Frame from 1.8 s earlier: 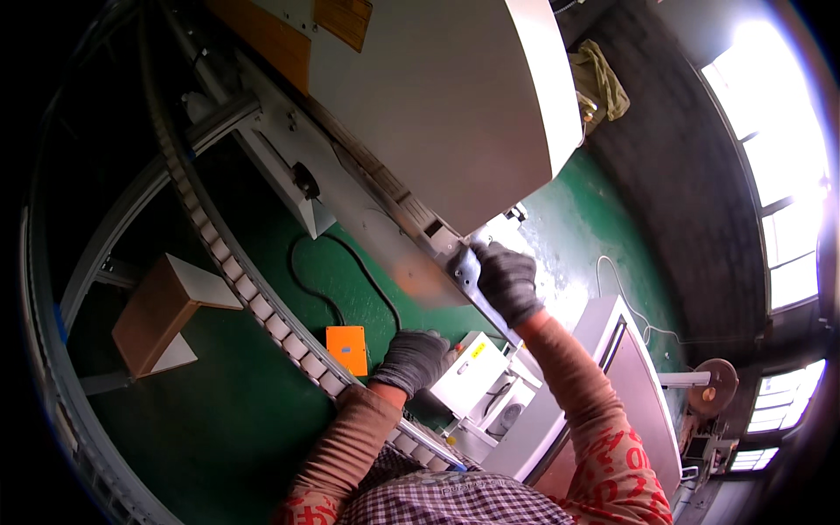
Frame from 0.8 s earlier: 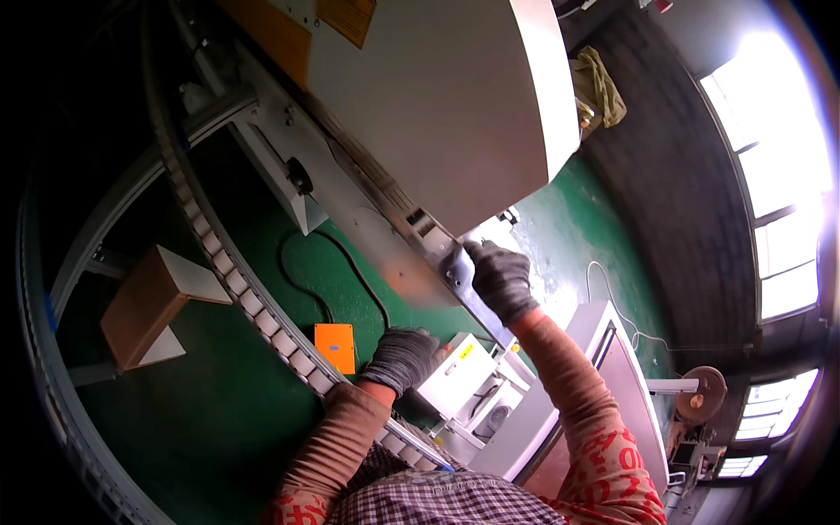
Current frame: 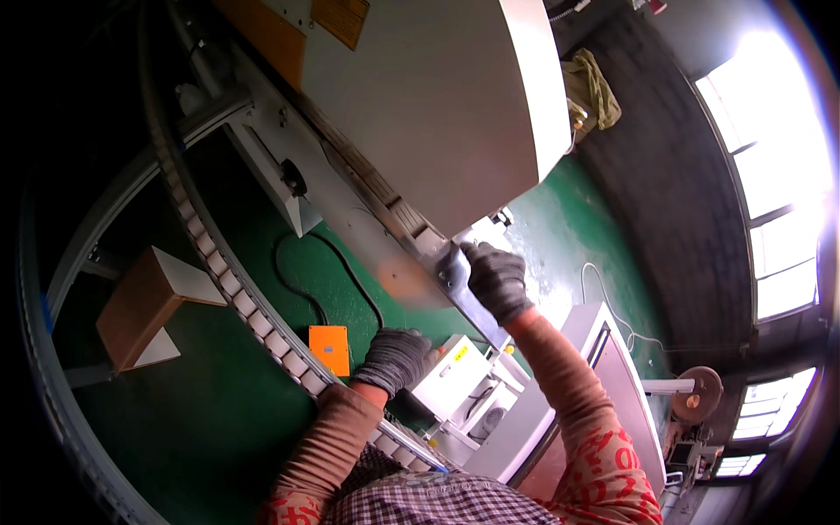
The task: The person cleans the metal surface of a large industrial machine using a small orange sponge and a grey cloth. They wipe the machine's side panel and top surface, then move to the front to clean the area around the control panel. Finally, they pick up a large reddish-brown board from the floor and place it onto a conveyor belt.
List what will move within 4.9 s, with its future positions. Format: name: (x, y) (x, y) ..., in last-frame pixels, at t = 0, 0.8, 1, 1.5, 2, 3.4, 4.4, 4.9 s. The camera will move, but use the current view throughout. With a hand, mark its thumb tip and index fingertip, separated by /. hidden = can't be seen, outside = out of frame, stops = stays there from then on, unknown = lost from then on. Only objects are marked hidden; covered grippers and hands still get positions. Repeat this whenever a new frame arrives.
thin metal scraper blade: (455, 243) (458, 245) (460, 236) (460, 235) (461, 232) (462, 240) (486, 327) (519, 358)
left hand: (436, 352)/(418, 348) (435, 351)/(417, 348) (436, 352)/(419, 348) (436, 351)/(418, 347) (435, 351)/(416, 346) (431, 344)/(412, 342) (415, 325)/(402, 316) (469, 277)/(470, 225)
right hand: (480, 261)/(466, 247) (482, 258)/(468, 246) (483, 255)/(468, 243) (483, 254)/(474, 246) (480, 248)/(474, 243) (477, 252)/(473, 245) (495, 344)/(490, 330) (523, 373)/(516, 366)

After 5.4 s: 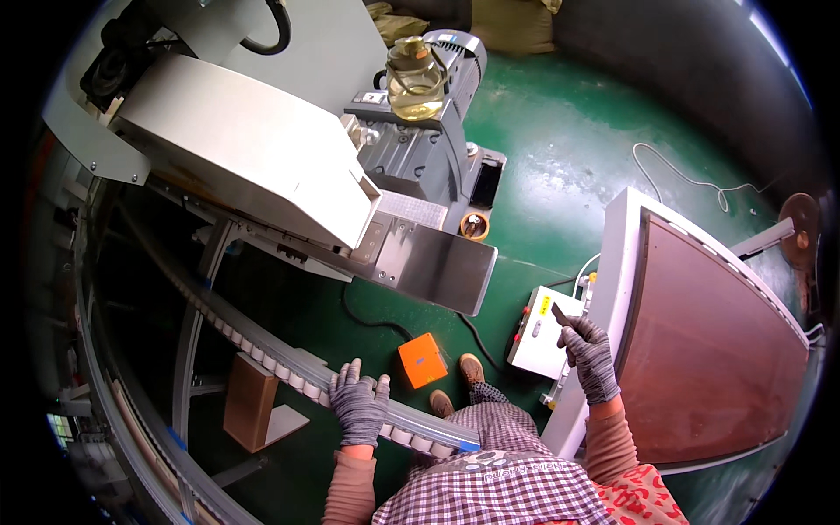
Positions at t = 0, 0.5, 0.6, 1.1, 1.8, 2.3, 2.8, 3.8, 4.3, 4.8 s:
thin metal scraper blade: (559, 314) (528, 278) (523, 256) (494, 169) (456, 133) (437, 128) hidden hidden hidden hidden
left hand: (385, 380)/(370, 381) (386, 384)/(379, 382) (386, 387)/(380, 385) (385, 387)/(380, 386) (387, 390)/(381, 387) (386, 390)/(381, 385) (390, 391)/(384, 389) (392, 429)/(370, 411) (410, 504)/(411, 503) (432, 503)/(430, 501)
right hand: (566, 330)/(558, 325) (542, 288)/(536, 287) (538, 266)/(535, 265) (511, 178)/(502, 179) (469, 138)/(472, 134) (447, 134)/(449, 128) (485, 156)/(487, 145) (458, 389)/(456, 372) (417, 442)/(400, 415) (420, 429)/(408, 416)

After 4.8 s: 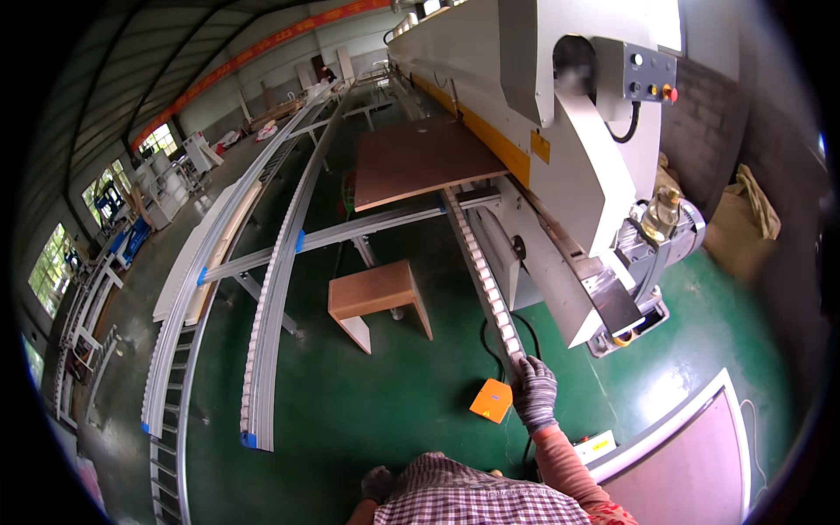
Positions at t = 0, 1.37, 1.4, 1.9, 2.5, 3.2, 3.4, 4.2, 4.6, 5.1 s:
reddish-brown board with white label: (420, 161) (420, 161) (420, 161) (420, 161) (439, 299) (476, 362) (484, 382) (422, 484) (321, 419) (196, 367)
left hand: (388, 471)/(387, 471) (324, 416)/(322, 406) (322, 418)/(320, 408) (314, 361)/(319, 354) (352, 291)/(370, 297) (379, 309)/(387, 307) (383, 332)/(390, 327) (312, 432)/(317, 418) (232, 429)/(236, 417) (174, 437)/(178, 430)
right hand: (515, 378)/(522, 361) (457, 382)/(445, 381) (456, 382)/(445, 380) (482, 389)/(477, 388) (523, 439)/(519, 432) (579, 517)/(577, 522) outside outside outside (348, 402)/(356, 411)

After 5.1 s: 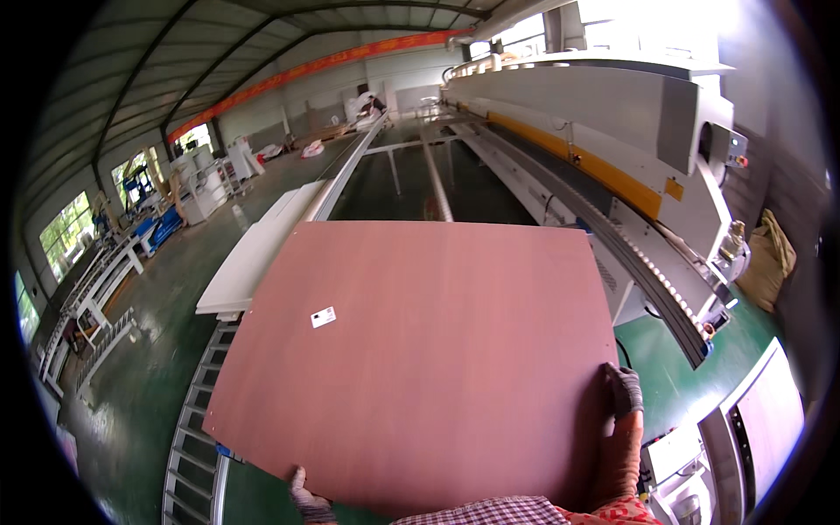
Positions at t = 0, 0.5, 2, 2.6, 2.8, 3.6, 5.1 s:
reddish-brown board with white label: (427, 354) (355, 342) (371, 304) (370, 304) (365, 308) (358, 314) (372, 305)
left hand: (299, 465)/(302, 454) (273, 463)/(278, 459) (277, 411)/(287, 409) (284, 395)/(294, 390) (290, 388)/(299, 385) (290, 374)/(298, 375) (274, 377)/(286, 378)
right hand: (611, 364)/(609, 376) (512, 331)/(516, 337) (482, 301)/(496, 303) (521, 333)/(512, 311) (540, 344)/(530, 330) (522, 331)/(530, 341) (502, 334)/(508, 340)

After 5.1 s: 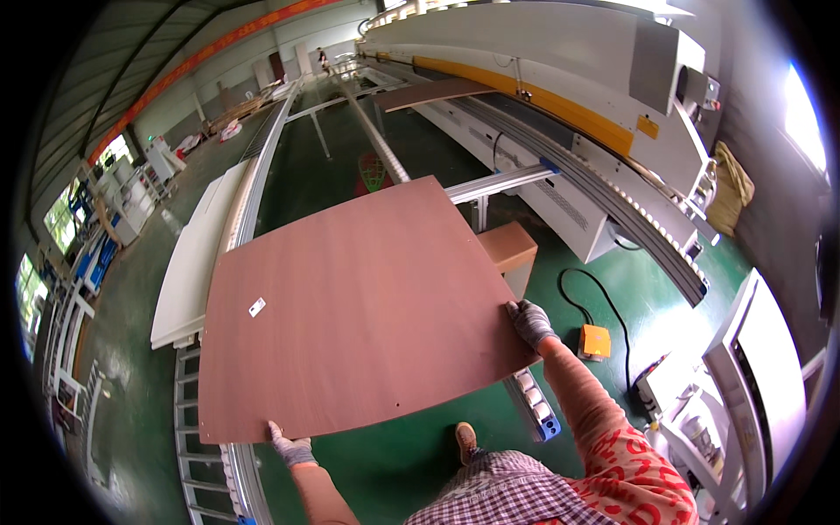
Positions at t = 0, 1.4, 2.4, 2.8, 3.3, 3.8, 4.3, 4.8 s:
reddish-brown board with white label: (354, 308) (364, 301) (369, 300) (363, 296) stops
plain reddish-brown board: (430, 93) (430, 93) (430, 93) (430, 93) (430, 93) (430, 93) (575, 197) (588, 229)
left hand: (265, 419)/(276, 412) (395, 384)/(400, 381) (416, 390)/(419, 386) (470, 402)/(470, 401) (546, 335)/(537, 322) (550, 306)/(525, 307) (505, 250)/(475, 261) (499, 276)/(490, 282)
right hand: (511, 304)/(515, 308) (614, 389)/(610, 393) (607, 374)/(603, 379) (635, 349)/(630, 351) (656, 327)/(653, 322) (675, 325)/(675, 318) (686, 313)/(686, 308) (719, 266)/(720, 265)

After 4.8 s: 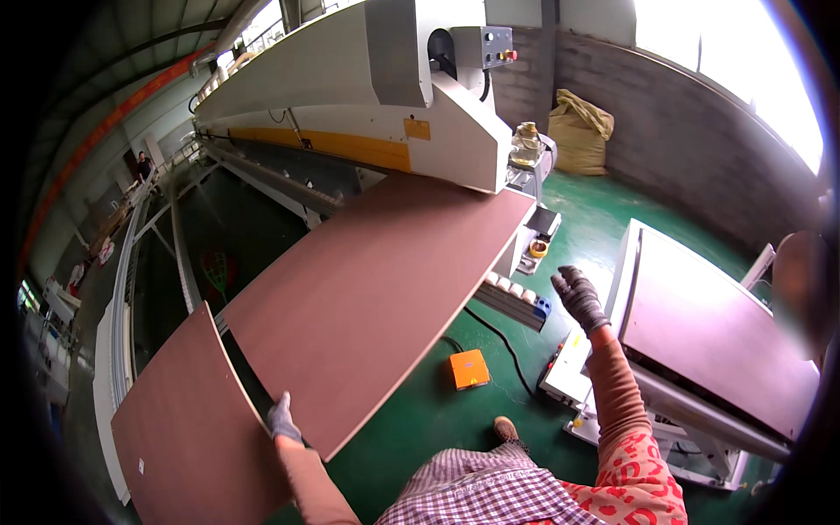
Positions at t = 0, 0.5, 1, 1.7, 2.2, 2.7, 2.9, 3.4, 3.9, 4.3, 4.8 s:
reddish-brown board with white label: (197, 433) (197, 433) (197, 433) (197, 433) (197, 433) (197, 433) (197, 433) (197, 433) (197, 433) (214, 520) (175, 460)
plain reddish-brown board: (374, 291) (454, 233) (457, 302) (395, 518) outside outside (144, 514) (126, 467) (100, 449) (161, 436) (96, 388)
left hand: (285, 390)/(288, 393) (316, 477)/(311, 485) (346, 506)/(347, 517) outside unknown
right hand: (554, 279)/(561, 271) (543, 208)/(551, 202) (578, 224)/(582, 231) (562, 249)/(559, 258) (445, 303)/(460, 308) (339, 346)/(364, 346) (318, 346)/(344, 345) (287, 368)/(311, 359) (281, 489)/(267, 445) (277, 500)/(259, 445) (223, 443)/(215, 394)

